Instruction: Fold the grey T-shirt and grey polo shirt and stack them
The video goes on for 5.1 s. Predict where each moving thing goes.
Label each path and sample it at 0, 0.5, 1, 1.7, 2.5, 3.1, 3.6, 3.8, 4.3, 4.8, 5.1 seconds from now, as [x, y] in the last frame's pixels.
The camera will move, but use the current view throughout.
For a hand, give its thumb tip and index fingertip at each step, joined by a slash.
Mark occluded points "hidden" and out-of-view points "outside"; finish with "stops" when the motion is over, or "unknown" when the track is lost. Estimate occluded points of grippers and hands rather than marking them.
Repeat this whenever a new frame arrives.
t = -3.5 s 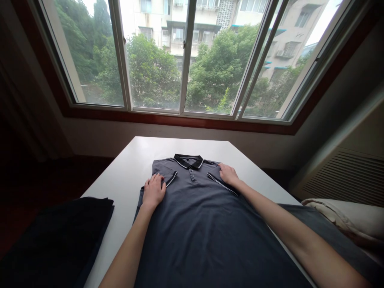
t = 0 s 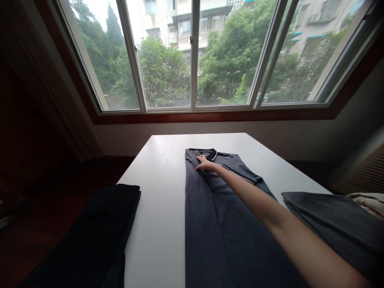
grey polo shirt with black collar: [219, 206] [221, 210] [229, 225] [229, 227] [235, 230] [246, 242] [247, 241] [248, 244] [245, 240] [247, 245] [247, 243]
right hand: [196, 169]/[195, 158] [201, 175]/[199, 161] [207, 174]/[204, 163] [208, 175]/[205, 170] [241, 238]/[232, 216] outside outside outside outside outside outside

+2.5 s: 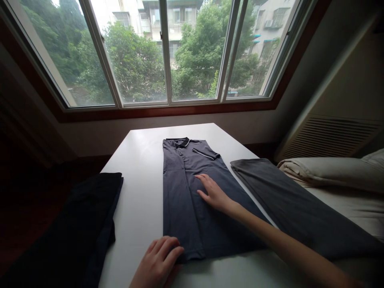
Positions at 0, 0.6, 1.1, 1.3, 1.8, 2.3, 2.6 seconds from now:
left hand: [177, 257]/[183, 251] [173, 262]/[175, 265] [168, 263]/[172, 263] [166, 260]/[171, 260] [162, 261]/[170, 261] [189, 268]/[186, 249] [172, 258]/[182, 247]
right hand: [200, 190]/[195, 178] [225, 266]/[211, 254] [203, 250]/[205, 255] [203, 243]/[206, 249] [204, 248]/[201, 249] [196, 241]/[198, 235] [198, 239]/[200, 235]

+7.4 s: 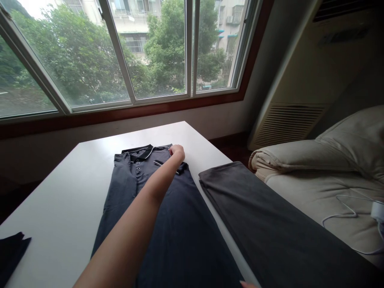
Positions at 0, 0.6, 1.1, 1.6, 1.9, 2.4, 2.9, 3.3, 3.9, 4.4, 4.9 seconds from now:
grey polo shirt with black collar: [162, 216] [142, 222] [144, 218] [133, 234] [122, 245] [117, 255] [112, 256] [114, 254] [114, 258] [112, 261] [113, 261]
left hand: [186, 161]/[181, 151] [153, 153]/[157, 147] [148, 157]/[146, 152] [144, 175]/[146, 167] [138, 186]/[140, 179] outside outside outside outside outside outside

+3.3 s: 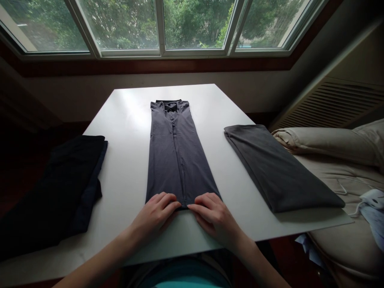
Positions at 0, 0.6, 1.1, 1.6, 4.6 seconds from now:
left hand: [176, 211]/[181, 206] [143, 215]/[150, 211] [144, 215]/[148, 211] [143, 215]/[144, 214] unknown
right hand: [196, 210]/[189, 206] [224, 203]/[217, 197] [224, 204]/[219, 201] [224, 203]/[222, 205] unknown

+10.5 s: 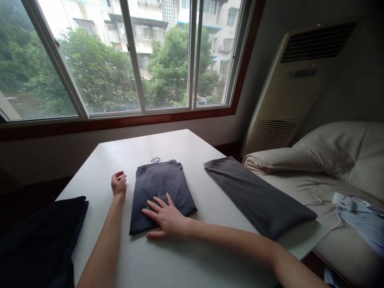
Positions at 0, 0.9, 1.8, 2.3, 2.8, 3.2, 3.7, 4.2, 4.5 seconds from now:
grey polo shirt with black collar: [161, 190] [161, 190] [162, 192] [164, 179] [192, 138] [222, 124] [234, 127] [258, 186] [258, 191]
left hand: [125, 174]/[123, 172] [136, 177]/[134, 176] [138, 238]/[147, 233] [134, 181]/[145, 175] [159, 100]/[165, 107] [202, 93]/[208, 99] [221, 101]/[225, 105] [277, 221]/[274, 221] [274, 236]/[274, 232]
right hand: [144, 244]/[141, 212] [169, 260]/[163, 227] [192, 213]/[182, 210] [193, 164]/[187, 165] unknown

